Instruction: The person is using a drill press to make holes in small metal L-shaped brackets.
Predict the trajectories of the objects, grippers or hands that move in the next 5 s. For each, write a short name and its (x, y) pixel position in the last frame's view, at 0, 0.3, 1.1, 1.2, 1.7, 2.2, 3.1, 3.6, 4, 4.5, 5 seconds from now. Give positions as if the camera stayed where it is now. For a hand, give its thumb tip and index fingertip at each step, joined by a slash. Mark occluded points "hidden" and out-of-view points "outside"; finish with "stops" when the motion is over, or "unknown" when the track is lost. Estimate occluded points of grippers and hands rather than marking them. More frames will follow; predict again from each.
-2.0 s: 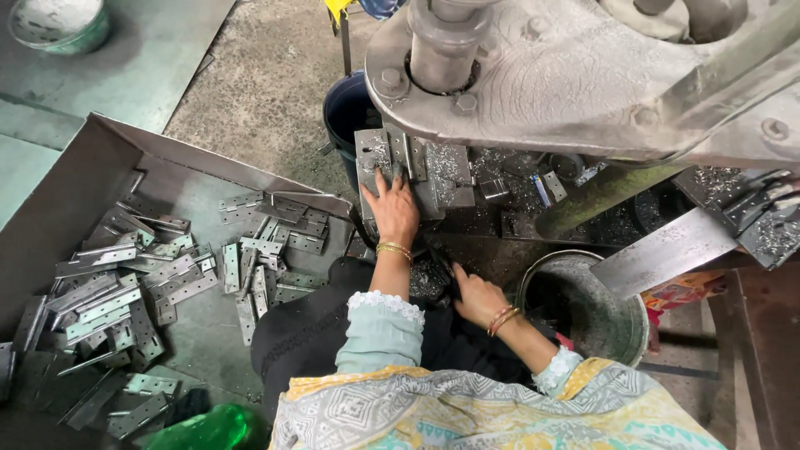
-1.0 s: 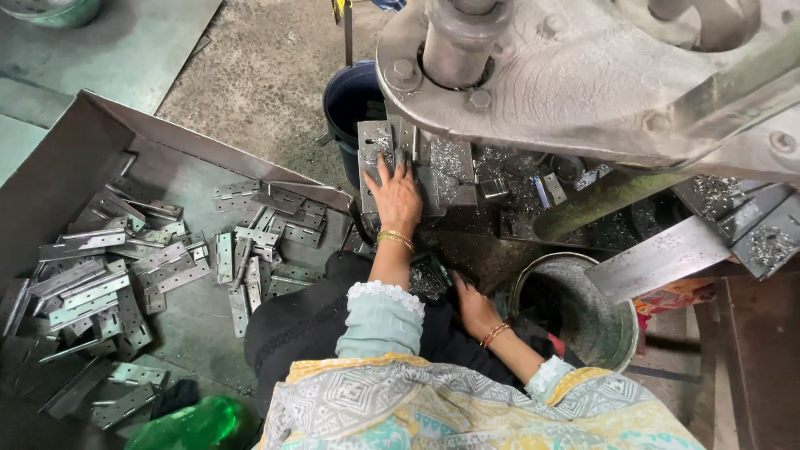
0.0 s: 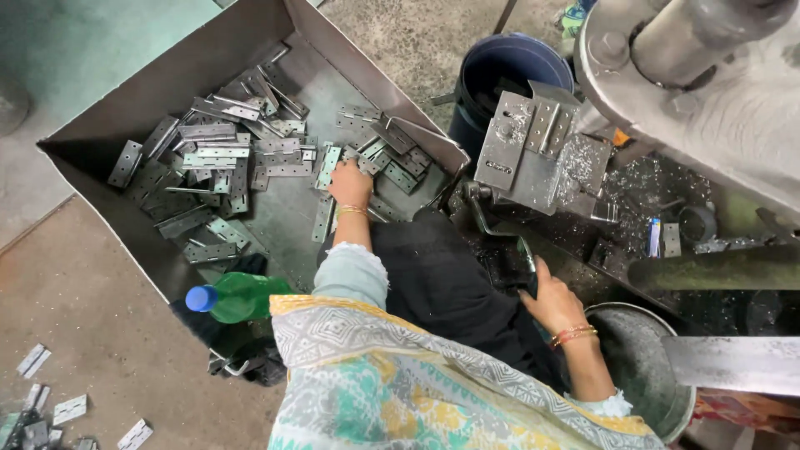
steel hinge bracket: (394, 135) (394, 135) (390, 141) (383, 138) (358, 139) (369, 142) (357, 125) (360, 121) (354, 123) (360, 127) (368, 89)
left hand: (363, 175)/(354, 162) (383, 172)/(382, 154) (398, 154)/(371, 138) (395, 154)/(364, 138) (368, 149)/(331, 146) (383, 150)/(359, 148) (368, 131)/(346, 126) (372, 132)/(345, 124) (366, 132)/(344, 125) (356, 132)/(336, 123) (363, 110)/(354, 77)

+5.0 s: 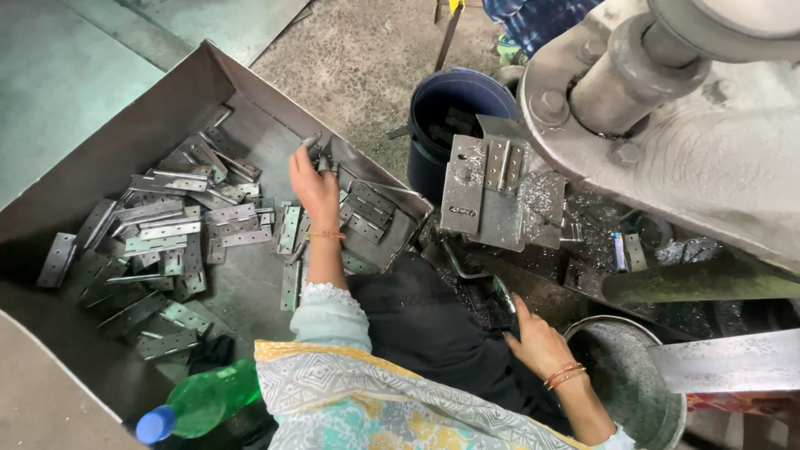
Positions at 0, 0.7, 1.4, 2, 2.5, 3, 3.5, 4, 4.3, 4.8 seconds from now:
steel hinge bracket: (321, 160) (457, 216) (499, 209) (495, 189) (497, 188) (500, 178) stops
left hand: (320, 173)/(307, 144) (444, 218)/(458, 194) (490, 244)/(503, 226) (487, 231)/(477, 228) (488, 229)/(481, 225) (491, 211)/(485, 203) (490, 203)/(485, 193) (488, 212)/(483, 196) stops

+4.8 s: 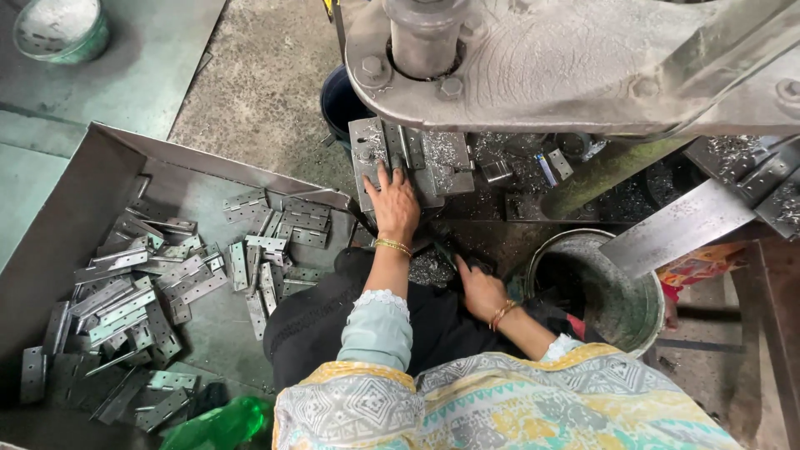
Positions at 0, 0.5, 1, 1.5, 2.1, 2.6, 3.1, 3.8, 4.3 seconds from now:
steel hinge bracket: (405, 148) (406, 149) (408, 148) (408, 161) (412, 185) (405, 191) (435, 189) (409, 185) (405, 181)
left hand: (407, 187)/(402, 172) (405, 182)/(400, 166) (406, 178)/(400, 164) (412, 201)/(404, 192) (406, 217)/(402, 209) (399, 214)/(396, 191) (400, 208)/(401, 192) (408, 217)/(403, 209) (409, 203)/(404, 202)
right hand: (467, 292)/(460, 257) (459, 289)/(455, 248) (466, 310)/(461, 265) (459, 293)/(457, 252) (458, 291)/(458, 250) (452, 282)/(460, 254) (458, 203)/(462, 193) (442, 245)/(440, 226) (468, 305)/(485, 287)

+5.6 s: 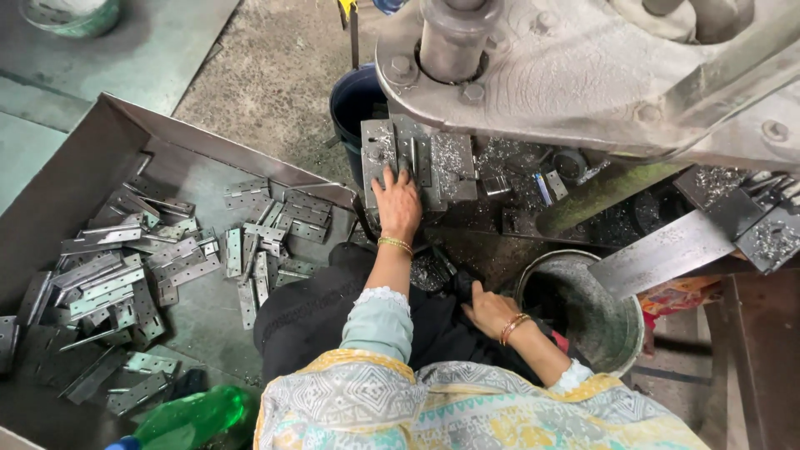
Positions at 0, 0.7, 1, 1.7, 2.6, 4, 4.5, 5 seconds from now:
steel hinge bracket: (414, 160) (416, 156) (415, 158) (413, 149) (415, 143) (414, 152) stops

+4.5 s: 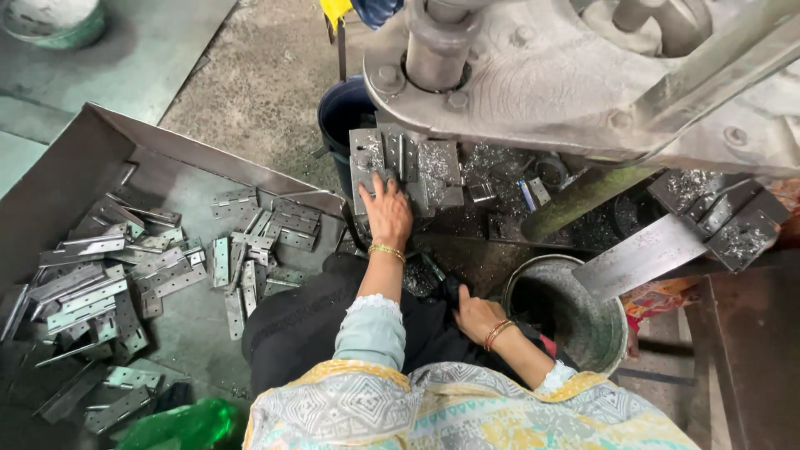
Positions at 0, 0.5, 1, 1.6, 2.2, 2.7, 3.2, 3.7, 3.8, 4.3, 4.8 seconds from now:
drill press feed lever with black grip: (444, 280) (442, 280) (443, 277) (441, 287) (449, 273) (459, 268) (455, 270) (448, 269) (447, 272) (451, 272) (453, 273)
steel hinge bracket: (235, 314) (235, 314) (235, 314) (235, 314) (235, 314) (250, 308) (231, 291) (374, 201) (398, 195) (431, 186) (415, 167)
left hand: (403, 197)/(395, 195) (402, 199)/(394, 198) (401, 198)/(395, 190) (400, 192)/(395, 187) (351, 194)/(338, 177) (268, 300)/(242, 290) (244, 289)/(219, 281) (351, 203)/(340, 171) (382, 197)/(372, 171) (428, 224)/(421, 198) (413, 220)/(417, 202)
right hand: (455, 311)/(466, 297) (453, 313)/(464, 289) (451, 306)/(466, 281) (463, 314)/(463, 296) (457, 294)/(470, 269) (467, 290)/(481, 264) (464, 293)/(478, 267) (458, 297)/(471, 272) stops

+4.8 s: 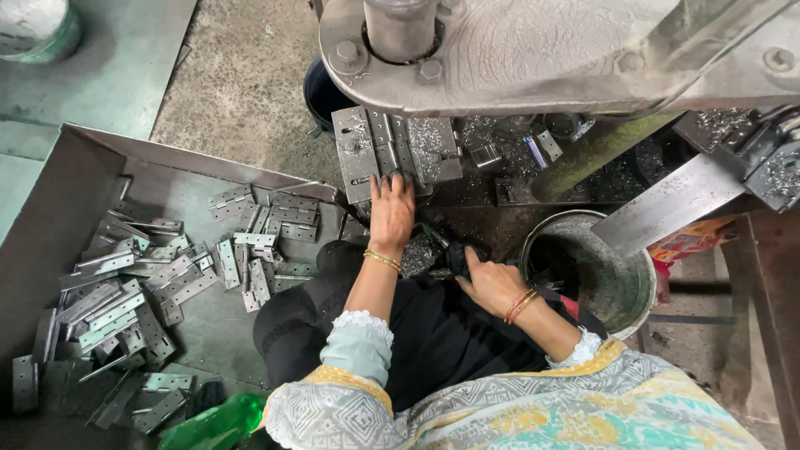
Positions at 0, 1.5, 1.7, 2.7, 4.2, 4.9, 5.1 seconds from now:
steel hinge bracket: (392, 145) (391, 150) (389, 147) (389, 138) (398, 180) (395, 187) (427, 194)
left hand: (403, 199)/(405, 178) (391, 183)/(389, 172) (391, 180)/(388, 167) (392, 179)/(388, 166) (407, 206)/(395, 198) (390, 195)/(387, 183) (397, 195)/(397, 183)
right hand: (459, 279)/(473, 245) (459, 285)/(473, 254) (462, 291)/(473, 264) (467, 293)/(474, 270) (458, 282)/(472, 260) (448, 224)/(455, 192) (451, 194)/(462, 173)

